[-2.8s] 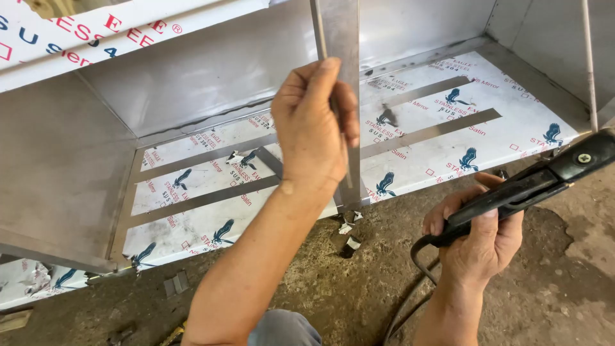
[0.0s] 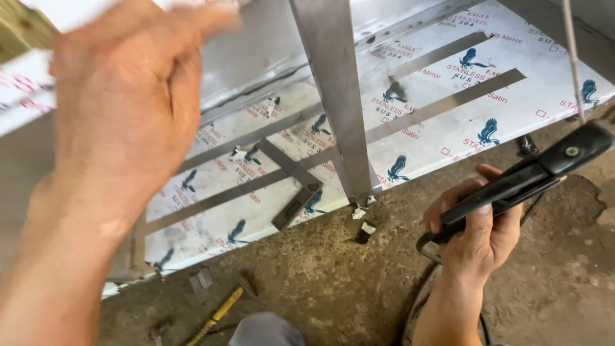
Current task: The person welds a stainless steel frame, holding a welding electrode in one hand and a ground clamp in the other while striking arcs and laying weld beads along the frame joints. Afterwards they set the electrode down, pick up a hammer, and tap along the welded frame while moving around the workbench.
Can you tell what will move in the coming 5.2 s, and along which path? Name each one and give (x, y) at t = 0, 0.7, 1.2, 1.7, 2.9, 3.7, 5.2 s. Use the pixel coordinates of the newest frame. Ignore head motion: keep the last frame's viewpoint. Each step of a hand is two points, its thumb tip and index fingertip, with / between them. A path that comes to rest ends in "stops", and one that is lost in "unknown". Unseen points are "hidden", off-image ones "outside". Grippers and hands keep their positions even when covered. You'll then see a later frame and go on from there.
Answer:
black electrode holder with clamped electrode: (524, 183) (486, 242) (439, 237) (398, 222) (368, 212) (370, 214) (373, 213)
right hand: (485, 196)/(482, 172) (431, 244)/(453, 218) (406, 249)/(430, 216) (374, 248)/(437, 217) (357, 235)/(398, 219) (358, 235)/(401, 218) (359, 234)/(396, 213)

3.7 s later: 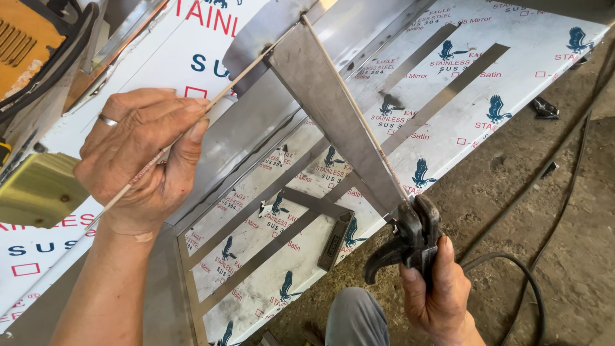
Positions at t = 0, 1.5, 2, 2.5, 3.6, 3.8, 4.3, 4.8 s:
thin welding filler rod: (197, 117) (187, 127) (201, 119) (199, 120) (200, 126) stops
left hand: (208, 114)/(196, 106) (214, 116)/(204, 106) (215, 118)/(205, 109) (217, 118)/(207, 111) (217, 120)/(207, 115) (210, 117)/(199, 122) (218, 121)/(209, 116) (208, 120)/(201, 128)

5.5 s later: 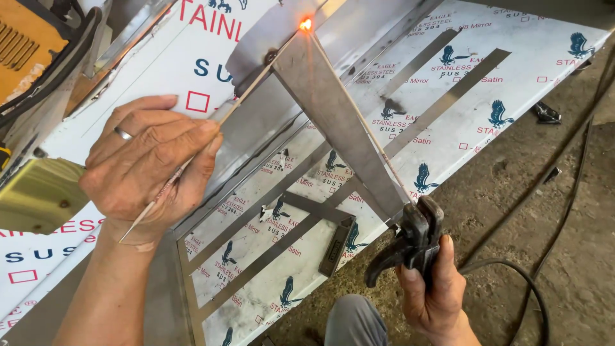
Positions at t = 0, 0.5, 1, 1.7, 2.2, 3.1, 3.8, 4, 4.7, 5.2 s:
left hand: (220, 130)/(213, 127) (218, 128)/(213, 130) (221, 130)/(216, 123) (210, 136)/(208, 139) (225, 134)/(217, 124) (220, 129)/(212, 132) (222, 134)/(213, 127) (221, 134)/(212, 127) (219, 135)/(211, 124) (212, 133)/(206, 131)

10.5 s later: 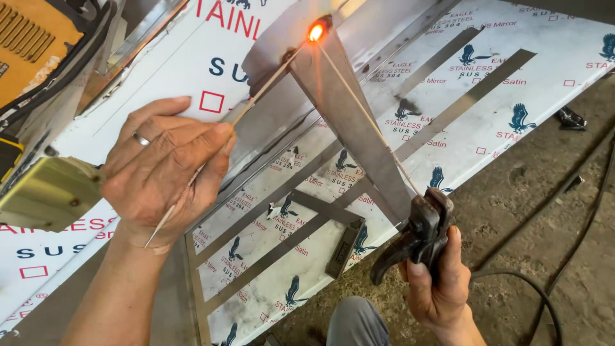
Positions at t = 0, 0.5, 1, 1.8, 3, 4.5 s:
right hand: (418, 263)/(455, 231) (421, 260)/(456, 231) (416, 260)/(452, 228) (415, 260)/(452, 227) (414, 260)/(449, 225) (411, 256)/(444, 223)

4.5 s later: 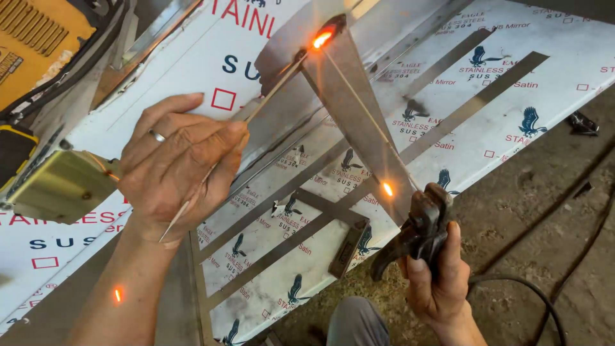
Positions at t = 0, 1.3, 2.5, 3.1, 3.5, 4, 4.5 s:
black electrode holder with clamped electrode: (424, 230) (421, 227) (417, 224) (415, 224) (412, 221) (413, 223) (409, 219)
left hand: (246, 132)/(246, 125) (247, 133)/(244, 126) (245, 133)/(239, 131) (247, 133)/(247, 125) (244, 133)/(239, 133) (244, 135)/(243, 129) (239, 136)/(233, 131)
right hand: (419, 258)/(454, 226) (416, 257)/(450, 224) (411, 256)/(449, 216) (412, 253)/(447, 218) (411, 252)/(442, 217) (410, 252)/(443, 215) (407, 247)/(439, 207)

